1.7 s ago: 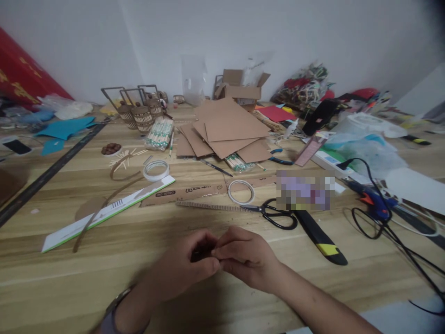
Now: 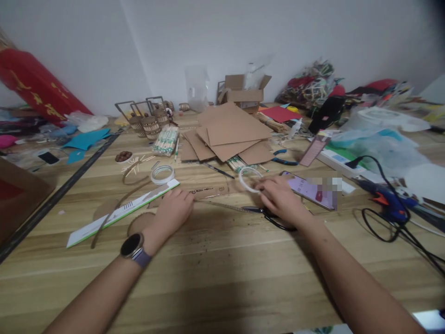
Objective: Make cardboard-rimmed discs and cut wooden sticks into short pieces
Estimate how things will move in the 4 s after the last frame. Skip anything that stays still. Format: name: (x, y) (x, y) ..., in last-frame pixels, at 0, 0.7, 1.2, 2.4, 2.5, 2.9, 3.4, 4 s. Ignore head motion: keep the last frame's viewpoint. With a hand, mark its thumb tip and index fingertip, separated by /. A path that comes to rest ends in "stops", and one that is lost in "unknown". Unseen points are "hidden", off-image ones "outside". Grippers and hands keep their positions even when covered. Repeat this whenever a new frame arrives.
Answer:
thin white tape roll: (251, 180) (240, 210) (239, 223) (249, 213) (257, 208) (266, 229) (242, 270) (232, 265)
narrow cardboard strip: (226, 206) (226, 247) (237, 251) (237, 251) (237, 251) (245, 247) (213, 249) (206, 249)
left hand: (188, 201)/(189, 205) (206, 247)/(207, 256) (181, 240)/(190, 236) (208, 242)/(213, 243) (199, 234)/(205, 227) (197, 243)/(204, 248) (192, 250)/(203, 238) (189, 251)/(202, 243)
right hand: (259, 192)/(255, 192) (237, 224)/(233, 223) (234, 236)/(233, 235) (248, 231)/(241, 237) (253, 225)/(246, 231) (267, 218)/(267, 223) (219, 245)/(228, 246) (213, 243)/(217, 249)

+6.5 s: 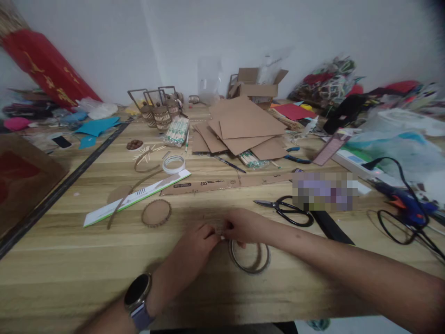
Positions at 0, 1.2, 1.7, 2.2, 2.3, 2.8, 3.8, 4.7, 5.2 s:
thin white tape roll: (250, 253) (288, 251) (287, 252) (274, 258) (274, 259) (300, 257) (282, 257) (305, 261) (304, 263)
narrow cardboard strip: (223, 238) (240, 236) (238, 237) (238, 243) (240, 244) (244, 243) (196, 239) (200, 242) (200, 241)
left hand: (212, 239)/(223, 244) (213, 239)/(228, 241) (209, 240)/(226, 240) (225, 248)/(237, 252) (226, 245)/(235, 253) (225, 245)/(240, 250) unknown
right hand: (230, 235)/(236, 246) (254, 234)/(264, 240) (254, 234)/(261, 239) (244, 237)/(253, 249) (246, 239)/(255, 249) (271, 242)/(275, 246) (253, 241)/(258, 245) (269, 241)/(277, 247) (269, 241)/(276, 248)

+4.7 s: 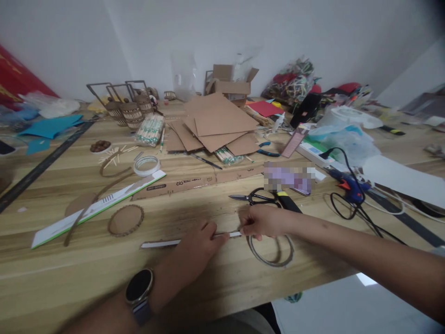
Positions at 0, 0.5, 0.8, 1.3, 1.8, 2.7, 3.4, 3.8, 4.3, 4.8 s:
thin white tape roll: (270, 247) (270, 248) (253, 238) (232, 216) (233, 213) (225, 210) stops
narrow cardboard strip: (177, 243) (177, 242) (168, 244) (162, 243) (153, 247) (147, 224) (180, 186) (172, 181) (137, 173) (151, 178)
black scissors: (256, 199) (256, 199) (256, 199) (256, 199) (256, 199) (256, 199) (256, 199) (253, 201) (209, 225) (214, 233)
left hand: (213, 241)/(228, 238) (215, 241)/(235, 236) (223, 232)/(231, 226) (214, 227)/(215, 232) (206, 222)/(210, 228) (204, 224)/(223, 210) (209, 215)/(213, 207) (203, 211)/(203, 200) (182, 205)/(169, 182) (187, 209)/(177, 186)
right hand: (242, 232)/(250, 237) (243, 233)/(249, 238) (240, 226)/(241, 231) (231, 224)/(221, 213) (232, 232)/(226, 227) (217, 231)/(223, 242) (231, 221)/(223, 217) (263, 204)/(248, 191) (196, 245)/(195, 214) (193, 264)/(193, 228)

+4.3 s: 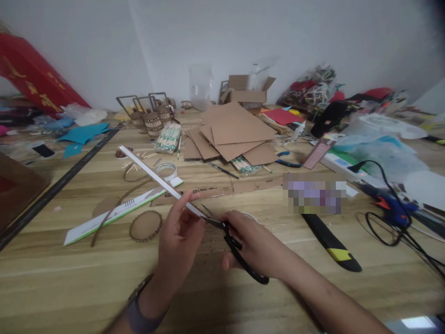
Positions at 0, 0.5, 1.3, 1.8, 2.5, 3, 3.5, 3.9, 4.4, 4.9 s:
narrow cardboard strip: (163, 183) (176, 188) (179, 189) (182, 190) (196, 202) (174, 188) (182, 190) (184, 192) (189, 195) (189, 197)
left hand: (205, 216)/(192, 193) (210, 221)/(200, 197) (209, 224)/(200, 197) (209, 225)/(201, 198) (197, 209)/(193, 204) (209, 213)/(203, 218) (210, 215)/(206, 221) (211, 215)/(206, 221) (215, 217)/(210, 227) (214, 216)/(208, 224)
right hand: (216, 260)/(215, 226) (215, 281)/(213, 241) (208, 273)/(221, 250) (209, 272)/(223, 253) (209, 262)/(219, 241) (209, 265)/(221, 237) (211, 263)/(224, 242) (210, 260)/(224, 245) (210, 260)/(226, 243) (213, 249)/(226, 243)

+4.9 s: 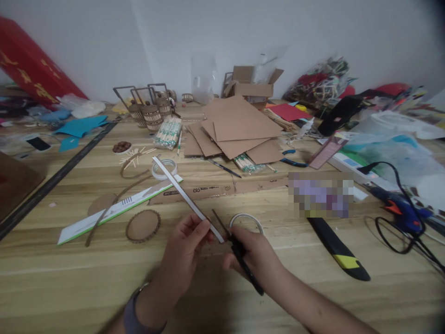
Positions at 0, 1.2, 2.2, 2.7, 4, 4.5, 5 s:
narrow cardboard strip: (188, 199) (227, 283) (211, 223) (213, 224) (274, 305) stops
black scissors: (238, 250) (251, 223) (238, 240) (237, 243) (233, 248) stops
left hand: (215, 221)/(208, 229) (241, 242)/(234, 248) (211, 215)/(208, 219) (211, 215)/(207, 220) (217, 220)/(212, 227) (216, 220)/(211, 227) (211, 213)/(206, 220)
right hand: (212, 257)/(227, 248) (231, 214)/(238, 227) (222, 262)/(235, 234) (219, 254)/(236, 240) (224, 253)/(229, 241) (215, 255)/(227, 242) (211, 259)/(229, 244)

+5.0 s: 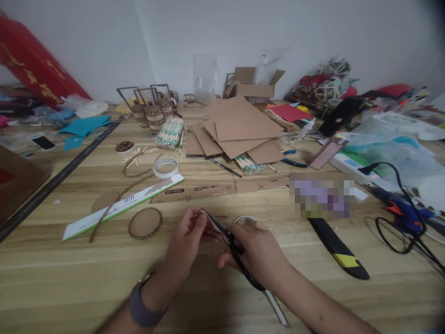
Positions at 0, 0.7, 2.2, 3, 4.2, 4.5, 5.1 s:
narrow cardboard strip: (271, 300) (275, 301) (245, 253) (221, 223) (217, 226) (208, 216) (207, 216)
black scissors: (234, 247) (235, 247) (265, 205) (268, 204) (277, 207) (247, 237) (242, 245)
left hand: (213, 210)/(207, 218) (219, 218)/(214, 225) (208, 213)/(204, 221) (217, 226)/(215, 222) (222, 221)/(216, 223) (217, 216)/(214, 217) (214, 214)/(211, 216)
right hand: (212, 255)/(230, 242) (227, 250)/(230, 239) (268, 206)/(266, 200) (245, 225)/(256, 238) (268, 212)/(261, 196) (236, 264)/(233, 223) (230, 273)/(234, 235)

